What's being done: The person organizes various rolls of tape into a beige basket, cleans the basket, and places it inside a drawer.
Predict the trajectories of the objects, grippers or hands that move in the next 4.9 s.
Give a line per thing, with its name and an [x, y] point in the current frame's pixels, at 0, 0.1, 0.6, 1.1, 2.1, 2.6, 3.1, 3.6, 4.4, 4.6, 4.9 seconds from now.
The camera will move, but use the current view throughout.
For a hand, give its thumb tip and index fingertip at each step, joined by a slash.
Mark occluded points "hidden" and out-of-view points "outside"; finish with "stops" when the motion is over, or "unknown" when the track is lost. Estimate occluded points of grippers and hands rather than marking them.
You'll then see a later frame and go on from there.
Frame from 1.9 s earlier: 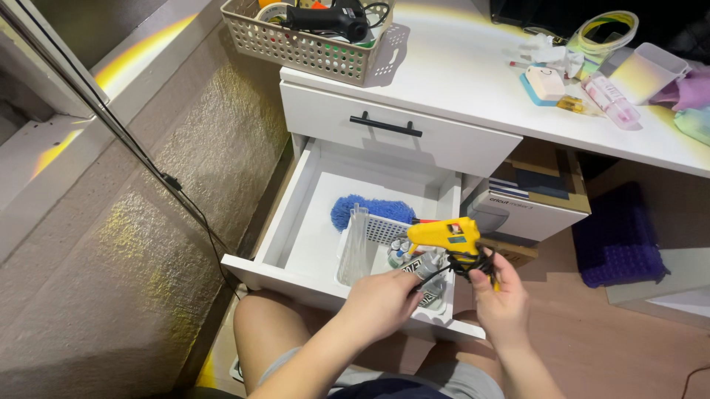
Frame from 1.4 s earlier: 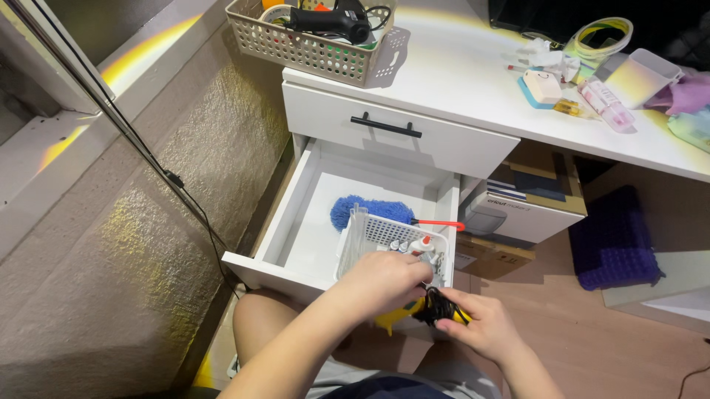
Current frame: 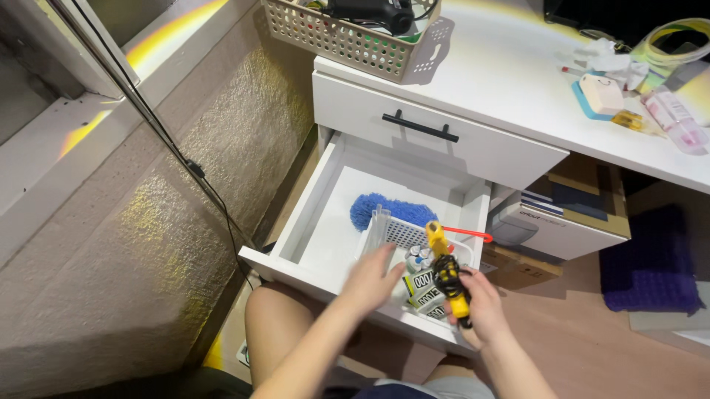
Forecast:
yellow glue gun: [446, 269] [439, 258] [415, 256] [392, 261] [393, 265] [392, 263] [398, 255] stops
left hand: [404, 264]/[394, 244] [374, 260]/[361, 242] [352, 268]/[339, 267] [351, 268]/[337, 271] [351, 268]/[338, 272] [351, 267]/[337, 271] [351, 267]/[338, 272] [351, 267]/[338, 273] [354, 271]/[340, 273] stops
right hand: [462, 277]/[457, 272] [458, 269]/[460, 265] [433, 263]/[431, 246] [401, 265]/[400, 249] [412, 262]/[408, 249] [394, 245]/[398, 238] [397, 226]/[411, 212] [419, 272]/[418, 269] [366, 73]/[359, 58] outside outside

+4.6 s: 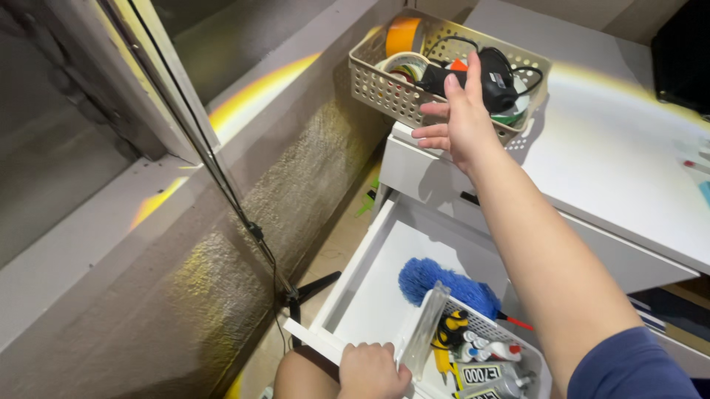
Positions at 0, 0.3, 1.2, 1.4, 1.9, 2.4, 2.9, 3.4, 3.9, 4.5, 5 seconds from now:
black glue gun with orange trigger: [486, 80] [487, 78] [523, 47] [591, 115] [590, 370] outside outside [605, 398] [631, 384] outside [664, 389]
left hand: [404, 366]/[386, 358] [403, 366]/[384, 360] [405, 368]/[386, 361] [406, 372]/[387, 365] [479, 347]/[469, 313] [562, 392]/outside [477, 359]/[500, 379] [463, 373]/[427, 311] outside [555, 398]/[556, 389] outside
right hand: [453, 76]/[473, 55] [444, 67]/[443, 77] [519, 100]/[519, 84] [583, 257]/[589, 213] outside outside outside outside outside outside outside

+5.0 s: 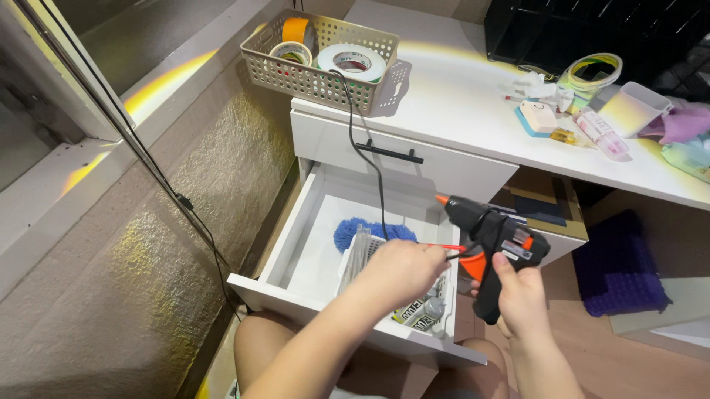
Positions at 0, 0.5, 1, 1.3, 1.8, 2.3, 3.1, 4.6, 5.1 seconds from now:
black glue gun with orange trigger: [496, 238] [458, 325] [491, 240] [493, 248] [451, 324] [435, 282] [505, 250] [492, 264] [458, 321]
left hand: [445, 265]/[428, 264] [413, 222]/[416, 226] [438, 262]/[439, 259] [451, 282]/[456, 271] [387, 212]/[404, 214] [358, 102]/[352, 96] [364, 217]/[354, 218] [447, 283]/[445, 304] [449, 265]/[428, 266]
right hand: [497, 254]/[499, 244] [487, 337]/[471, 311] [497, 257]/[494, 246] [511, 266]/[486, 248] [474, 337]/[458, 319] [441, 298]/[445, 278] [500, 269]/[518, 268] [510, 276]/[478, 289] [474, 337]/[466, 341]

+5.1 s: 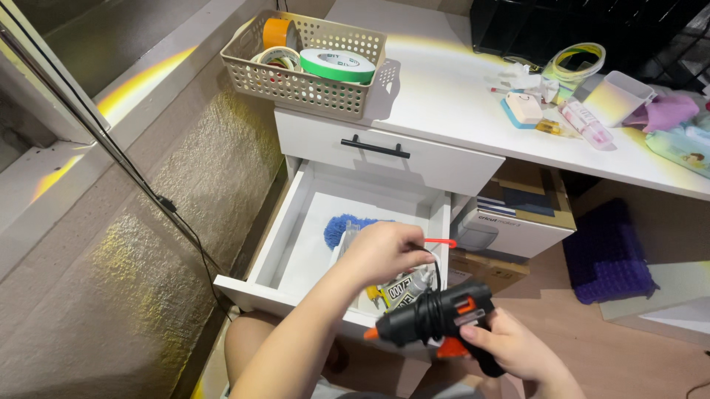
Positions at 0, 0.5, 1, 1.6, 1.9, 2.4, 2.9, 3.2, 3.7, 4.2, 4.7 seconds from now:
black glue gun with orange trigger: [444, 315] [482, 263] [485, 348] [458, 282] [455, 278] [455, 288] [460, 285] [457, 276] [453, 271] [438, 260] [421, 267]
left hand: [434, 259]/[413, 261] [431, 287]/[469, 279] [405, 272]/[438, 273] [430, 304]/[440, 274] [439, 308]/[434, 291] [426, 313]/[425, 304] [429, 314]/[426, 308] [425, 323]/[429, 289] [442, 349]/[440, 305] [334, 279]/[328, 263] [368, 226]/[351, 211]
right hand: [461, 330]/[453, 334] [493, 279]/[468, 284] [511, 369]/[496, 325] [461, 297]/[456, 303] [477, 290]/[445, 306] [479, 292]/[450, 307] [479, 291]/[451, 309] [462, 293]/[459, 272] [451, 290]/[452, 278] [433, 277]/[454, 263] [429, 276]/[425, 293]

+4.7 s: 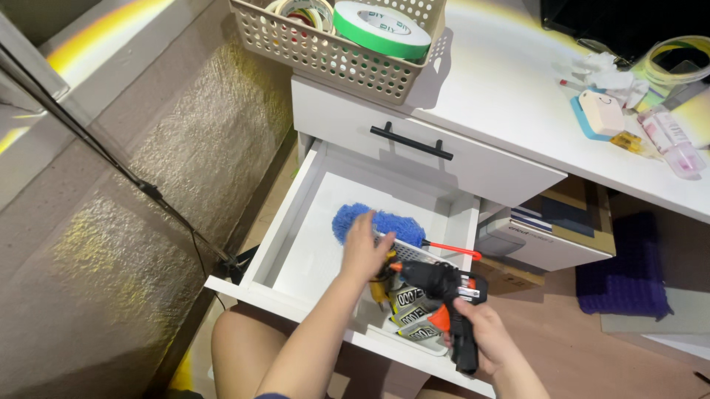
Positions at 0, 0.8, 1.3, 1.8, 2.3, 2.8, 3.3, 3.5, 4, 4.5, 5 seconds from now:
black glue gun with orange trigger: [447, 287] [427, 286] [432, 303] [428, 266] [400, 275] [390, 271] [375, 268] [378, 268] [367, 266] [369, 262] [372, 268]
bundle of clear glue sticks: [358, 269] [358, 269] [358, 269] [358, 269] [365, 269] [357, 289] hidden hidden hidden hidden hidden
left hand: [392, 233]/[374, 211] [436, 298]/[419, 280] [440, 307]/[436, 302] [371, 236]/[351, 214] [373, 235]/[369, 209] [368, 255]/[366, 245] [359, 272]/[354, 270] [361, 282]/[356, 275] [360, 279]/[355, 276] [357, 272]/[353, 269] [369, 241]/[366, 240]
right hand: [456, 300]/[447, 317] [440, 309]/[503, 268] [446, 322]/[456, 299] [431, 284]/[479, 259] [404, 286]/[435, 270] [388, 280]/[418, 265] [368, 277]/[390, 258] [375, 276]/[395, 254] [362, 275]/[372, 258] [375, 260]/[377, 260] [368, 268]/[380, 259]

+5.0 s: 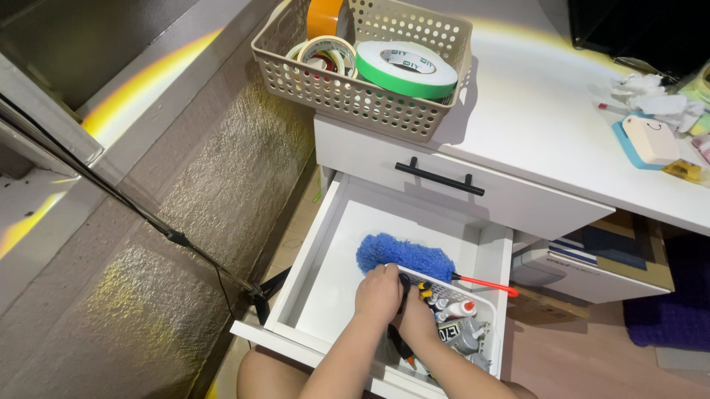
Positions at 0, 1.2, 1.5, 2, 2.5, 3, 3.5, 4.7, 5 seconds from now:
left hand: [395, 281]/[392, 279] [393, 284]/[394, 269] [381, 305]/[378, 302] [399, 300]/[390, 297] [401, 258]/[401, 247] [400, 302]/[366, 281] [396, 268]/[386, 265] [395, 272]/[395, 244] [396, 269]/[398, 247]
right hand: [394, 307]/[407, 297] [449, 385]/[456, 378] [445, 393]/[449, 379] [444, 393]/[448, 380] [442, 387]/[447, 380] [444, 393]/[447, 386] stops

